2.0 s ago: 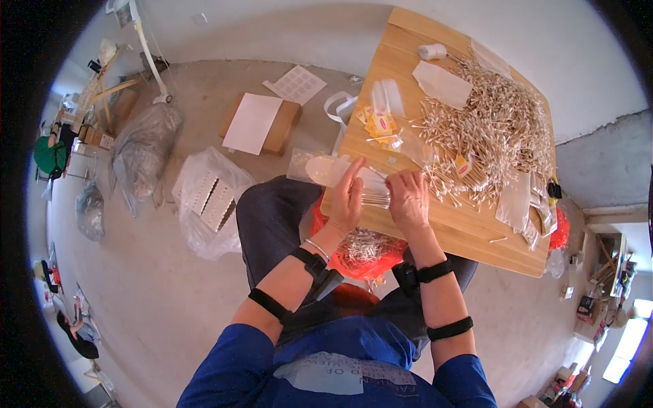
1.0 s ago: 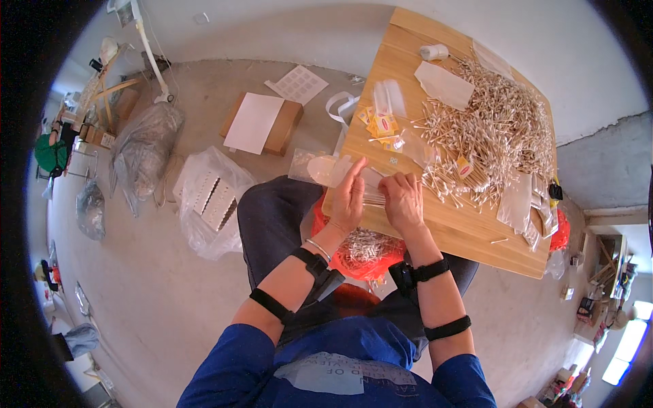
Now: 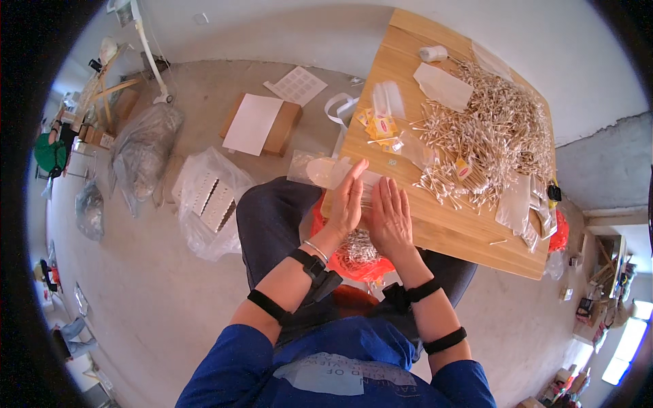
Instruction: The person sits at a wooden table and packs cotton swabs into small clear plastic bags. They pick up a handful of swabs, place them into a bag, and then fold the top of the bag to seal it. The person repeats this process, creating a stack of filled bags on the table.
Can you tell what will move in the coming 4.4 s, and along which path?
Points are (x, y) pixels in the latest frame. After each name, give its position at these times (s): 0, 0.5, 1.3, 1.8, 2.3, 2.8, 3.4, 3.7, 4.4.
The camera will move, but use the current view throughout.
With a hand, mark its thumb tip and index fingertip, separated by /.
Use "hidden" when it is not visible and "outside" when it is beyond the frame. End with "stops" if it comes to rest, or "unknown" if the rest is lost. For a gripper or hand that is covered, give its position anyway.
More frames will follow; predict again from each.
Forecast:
small pinch of cotton swabs: hidden hidden hidden hidden hidden hidden (440, 187) (442, 186) (433, 173)
right hand: (367, 211)/(380, 184) (359, 204)/(381, 174) (358, 198)/(381, 169) (374, 198)/(387, 174) (382, 209)/(402, 177) (363, 206)/(385, 178) (417, 198)/(432, 186) (432, 190)/(436, 188) (435, 182)/(436, 178)

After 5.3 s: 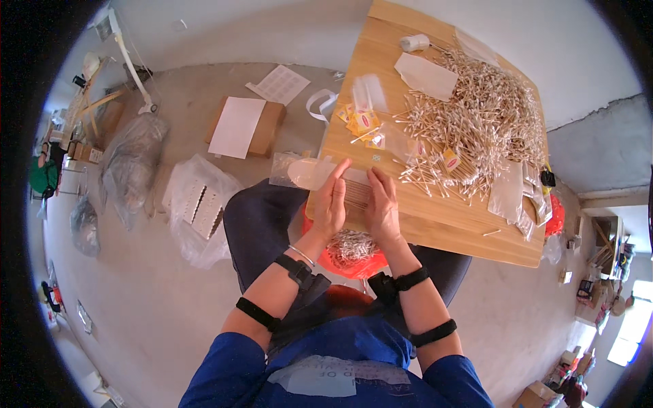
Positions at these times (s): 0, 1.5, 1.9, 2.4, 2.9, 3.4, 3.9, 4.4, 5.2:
left hand: (341, 178)/(346, 161) (337, 178)/(341, 159) (336, 178)/(342, 158) (336, 178)/(343, 160) (339, 181)/(342, 158) (337, 193)/(356, 166) (341, 173)/(345, 157) (336, 171)/(344, 159) (349, 217)/(346, 197)
right hand: (369, 196)/(366, 173) (377, 183)/(377, 168) (377, 181)/(383, 162) (358, 206)/(378, 170) (342, 210)/(364, 174) (344, 209)/(364, 174) (338, 206)/(362, 173) (340, 207)/(360, 174) (346, 202)/(362, 169)

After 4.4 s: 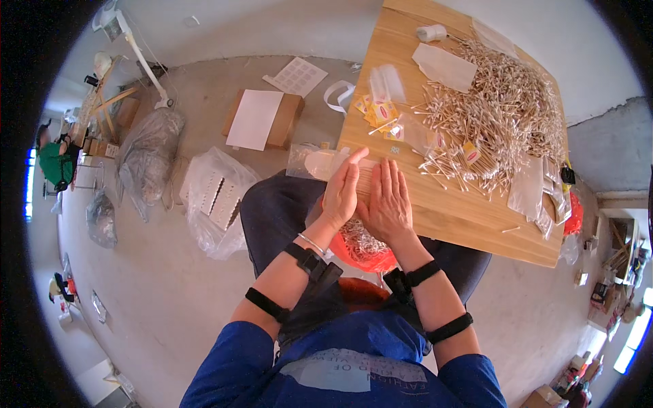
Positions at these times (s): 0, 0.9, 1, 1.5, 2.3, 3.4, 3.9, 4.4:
left hand: (355, 163)/(364, 150) (367, 210)/(365, 189) (367, 210)/(366, 189) (370, 208)/(366, 186) (371, 204)/(366, 180) (366, 190)/(366, 171) (368, 189)/(368, 166) (366, 190)/(367, 172)

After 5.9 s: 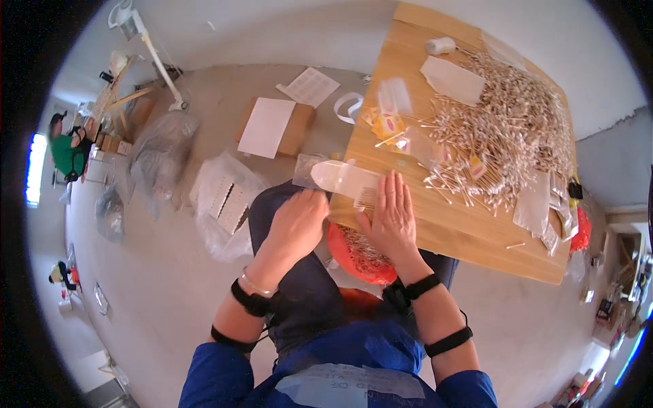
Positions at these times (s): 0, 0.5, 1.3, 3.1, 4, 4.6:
single cotton swab: (391, 138) (391, 138) (383, 151) (373, 157) hidden hidden
left hand: (322, 211)/(319, 208) (356, 264)/(353, 260) (364, 152)/(361, 153) (375, 153)/(372, 153) (362, 174)/(371, 155) (363, 183)/(369, 162)

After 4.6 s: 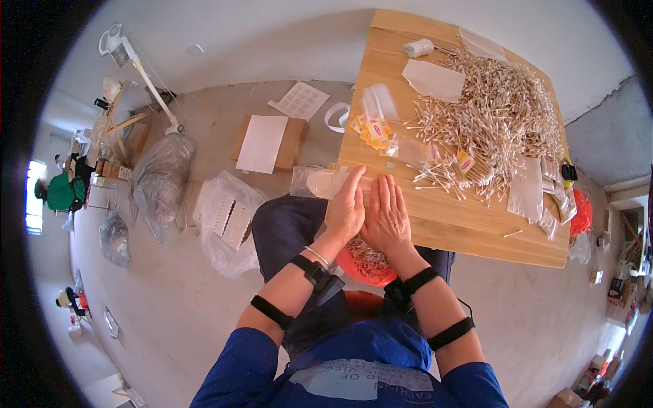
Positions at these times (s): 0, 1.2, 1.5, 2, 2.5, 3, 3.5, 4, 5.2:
left hand: (357, 189)/(361, 167) (356, 183)/(356, 167) (359, 184)/(361, 167) (354, 183)/(359, 167) (354, 183)/(363, 172) (349, 183)/(361, 171) (369, 231)/(363, 207) (372, 229)/(362, 202) (372, 216)/(363, 192)

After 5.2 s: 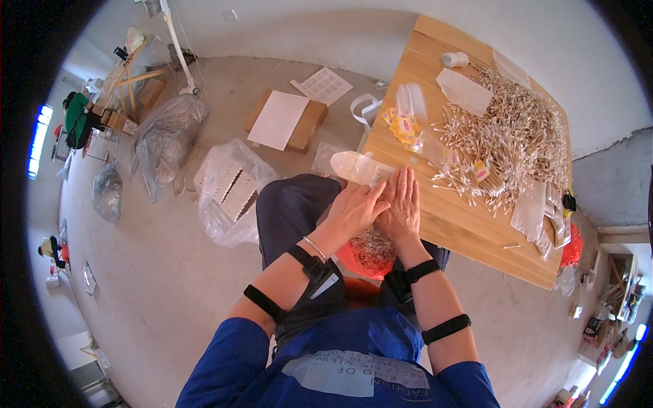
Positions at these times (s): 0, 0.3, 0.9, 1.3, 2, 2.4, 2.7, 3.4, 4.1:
left hand: (387, 205)/(382, 180) (386, 205)/(381, 180) (383, 200)/(380, 178) (382, 196)/(381, 173) (375, 196)/(379, 173) (372, 190)/(381, 169) (385, 190)/(384, 184) (397, 180)/(400, 161) (395, 177)/(400, 161)

